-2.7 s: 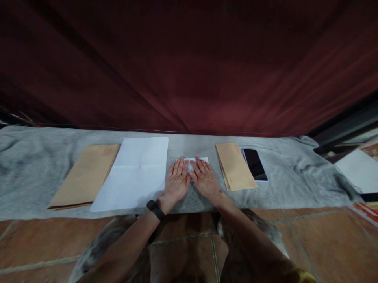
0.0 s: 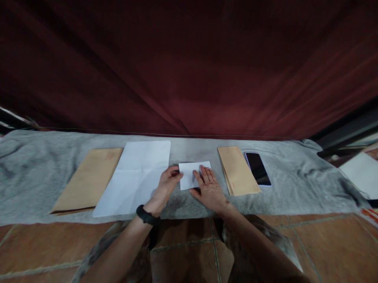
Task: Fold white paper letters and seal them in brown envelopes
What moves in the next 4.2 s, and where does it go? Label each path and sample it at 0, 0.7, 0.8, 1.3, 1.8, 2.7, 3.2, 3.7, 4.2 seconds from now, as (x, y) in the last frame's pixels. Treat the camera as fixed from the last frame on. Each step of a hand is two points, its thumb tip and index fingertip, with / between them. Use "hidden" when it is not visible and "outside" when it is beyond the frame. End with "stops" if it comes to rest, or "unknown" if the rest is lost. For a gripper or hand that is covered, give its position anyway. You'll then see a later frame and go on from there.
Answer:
folded white paper letter: (196, 175) (197, 173) (197, 172) (202, 162) (197, 168) stops
left hand: (184, 175)/(182, 170) (183, 169)/(183, 173) (181, 168)/(183, 171) (188, 171)/(187, 166) (183, 174)/(180, 162) (195, 189)/(202, 179) (195, 190)/(202, 181) (191, 188)/(196, 175) (194, 181)/(189, 168)
right hand: (191, 190)/(195, 172) (199, 186)/(194, 172) (199, 184)/(195, 169) (210, 166)/(201, 163) (208, 170)/(210, 170) (213, 179)/(210, 177) (216, 175)/(217, 167) (197, 175)/(195, 167) (197, 176)/(197, 164)

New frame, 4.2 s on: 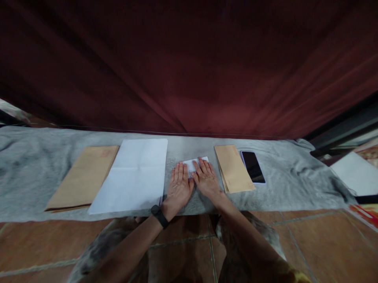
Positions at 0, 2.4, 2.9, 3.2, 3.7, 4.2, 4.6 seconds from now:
brown paper envelope: (85, 176) hidden (102, 170) (127, 179) (132, 177) stops
right hand: (194, 174)/(194, 162) (199, 172)/(203, 161) (199, 173)/(203, 161) (198, 173)/(202, 162) (199, 172)/(203, 161) (192, 172)/(194, 161) (190, 174)/(190, 163)

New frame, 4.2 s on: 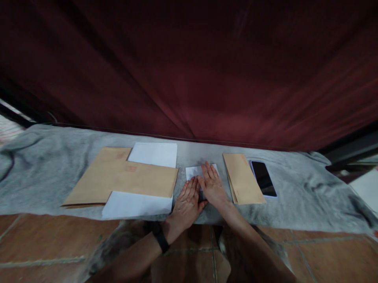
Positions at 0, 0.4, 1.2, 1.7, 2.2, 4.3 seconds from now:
brown paper envelope: (144, 178) (144, 178) (144, 179) (145, 180) (145, 180) (162, 184)
left hand: (203, 201)/(200, 182) (199, 200)/(197, 180) (165, 199)/(166, 168) (164, 199)/(166, 170) (165, 201)/(167, 170) (175, 199)/(183, 171)
right hand: (201, 178)/(203, 167) (199, 180)/(198, 169) (197, 179)/(193, 171) (176, 192)/(173, 191) (175, 186)/(172, 189) unknown

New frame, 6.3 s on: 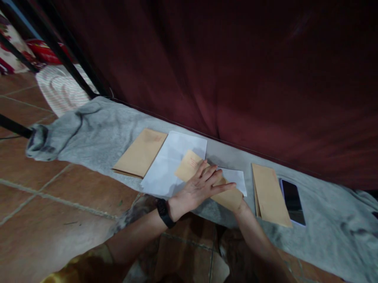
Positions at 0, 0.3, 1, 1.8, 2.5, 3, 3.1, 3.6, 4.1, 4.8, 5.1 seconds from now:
folded white paper letter: (232, 179) (232, 179) (232, 179) (228, 180) (225, 181) (246, 169) (242, 170) (231, 179) (229, 178) (228, 182) (225, 183)
brown paper envelope: (209, 182) (209, 181) (194, 172) (188, 170) (186, 167) (186, 167) (187, 167) (186, 166) (192, 168) (197, 173) (199, 173)
left hand: (212, 188)/(235, 185) (208, 189)/(232, 181) (198, 183)/(213, 162) (190, 185)/(199, 157) (189, 180)/(196, 154) (190, 179)/(197, 154) (190, 180)/(197, 154) (189, 180)/(198, 154) (195, 181)/(205, 157) (198, 189)/(210, 161) (199, 189)/(211, 161)

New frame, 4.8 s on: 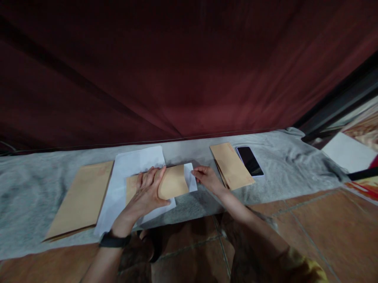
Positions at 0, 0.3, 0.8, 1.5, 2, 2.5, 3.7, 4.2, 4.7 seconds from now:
brown paper envelope: (157, 186) (159, 185) (161, 184) (161, 184) (170, 160) (192, 157) (190, 163) (186, 165) (187, 165)
left hand: (167, 200)/(164, 168) (168, 199)/(166, 167) (169, 197)/(167, 167) (169, 196)/(167, 166) (171, 183)/(163, 161) (182, 198)/(183, 192) unknown
right hand: (192, 172)/(193, 178) (188, 176)/(187, 179) (188, 178)/(188, 178) (190, 177)/(191, 169) (195, 169)/(195, 168) (199, 175)/(201, 174) (197, 183)/(198, 182) (203, 183)/(201, 172) (198, 187)/(190, 180)

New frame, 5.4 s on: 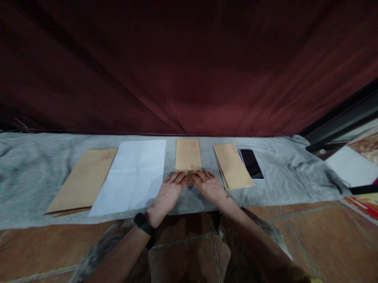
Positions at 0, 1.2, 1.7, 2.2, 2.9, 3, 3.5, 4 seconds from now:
right hand: (197, 183)/(191, 177) (197, 183)/(193, 179) (190, 182)/(187, 171) (188, 194)/(189, 175) (197, 186)/(193, 177) (197, 183)/(193, 179) (198, 180)/(195, 180) (199, 180)/(195, 178)

